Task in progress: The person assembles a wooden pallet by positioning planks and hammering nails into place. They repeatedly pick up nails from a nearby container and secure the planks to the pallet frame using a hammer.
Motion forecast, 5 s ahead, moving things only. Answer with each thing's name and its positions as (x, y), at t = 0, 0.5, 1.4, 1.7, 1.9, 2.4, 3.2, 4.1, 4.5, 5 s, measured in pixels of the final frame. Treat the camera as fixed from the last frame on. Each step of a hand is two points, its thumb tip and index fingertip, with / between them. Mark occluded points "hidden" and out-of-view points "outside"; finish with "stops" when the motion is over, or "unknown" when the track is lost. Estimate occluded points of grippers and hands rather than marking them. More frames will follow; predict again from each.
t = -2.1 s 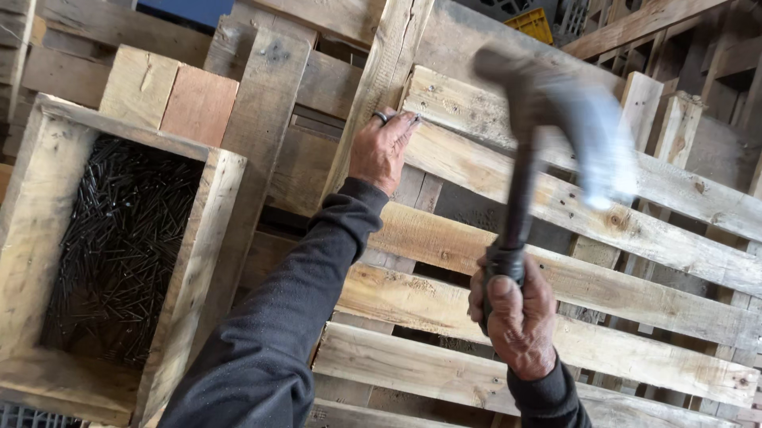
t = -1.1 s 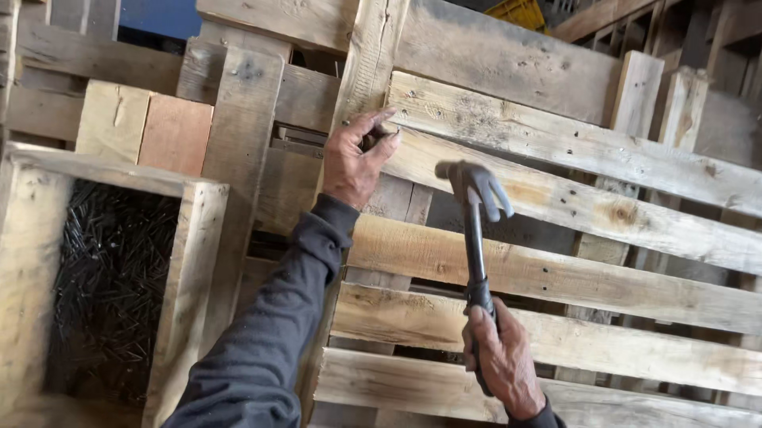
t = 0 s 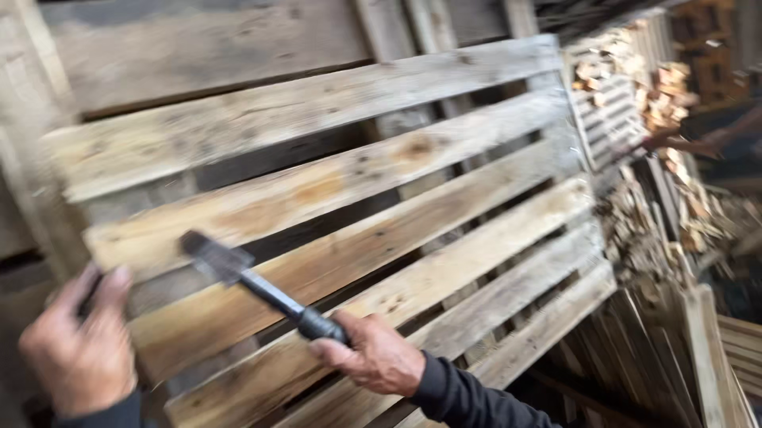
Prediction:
claw hammer: (272, 295) (266, 287) (428, 263) (323, 141) (308, 155) (278, 186) (243, 221) (282, 243) (244, 250) (225, 261)
handful of nails: (88, 297) (86, 296) hidden hidden hidden hidden (100, 294) (99, 231) hidden hidden
left hand: (124, 272)/(99, 269) (110, 269)/(102, 256) (125, 221)/(121, 213) (126, 212)/(120, 208) (116, 223)/(122, 220) (99, 235)/(123, 244) (61, 270)/(70, 257) (112, 207)/(118, 210) (131, 211)/(130, 207) (44, 228)/(64, 232)
right hand: (320, 346)/(333, 346) (316, 342)/(328, 344) (409, 309)/(342, 278) (342, 226)/(337, 233) (558, 302)/(425, 290) (557, 187)/(442, 181) (303, 276)/(309, 280) (310, 297)/(320, 293) (296, 302)/(299, 292) (280, 308)/(274, 291)

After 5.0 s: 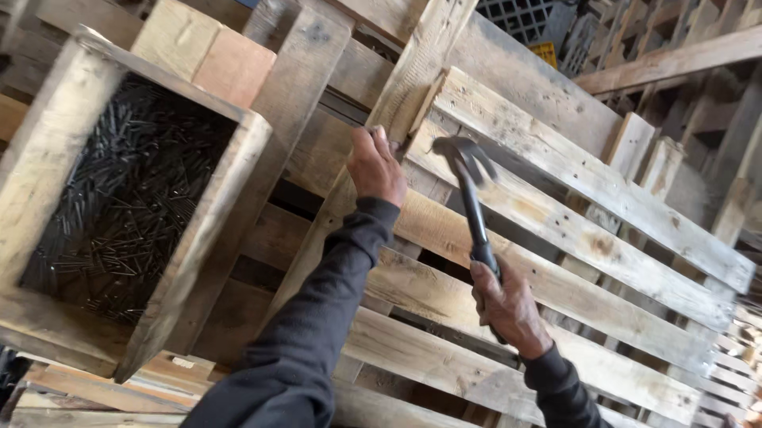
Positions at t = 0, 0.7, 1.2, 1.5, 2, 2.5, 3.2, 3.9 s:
claw hammer: (475, 224) (609, 206) (505, 211) (489, 246) (448, 298) (429, 311) (437, 309) (481, 309)
handful of nails: hidden hidden hidden (357, 174) (369, 200) (360, 196) (372, 197) hidden
left hand: (382, 125)/(380, 134) (371, 142)/(368, 139) (360, 131)/(365, 137) (350, 153)/(355, 144) (359, 178)/(368, 186) (380, 196)/(375, 199) (396, 196)/(395, 191) (398, 203)/(400, 194)
right hand: (483, 277)/(478, 266) (580, 275)/(551, 278) (507, 272)/(490, 281) (475, 289)/(462, 292) (436, 348)/(424, 349) (419, 356)/(409, 361) (428, 362)/(415, 363) (445, 345)/(434, 339)

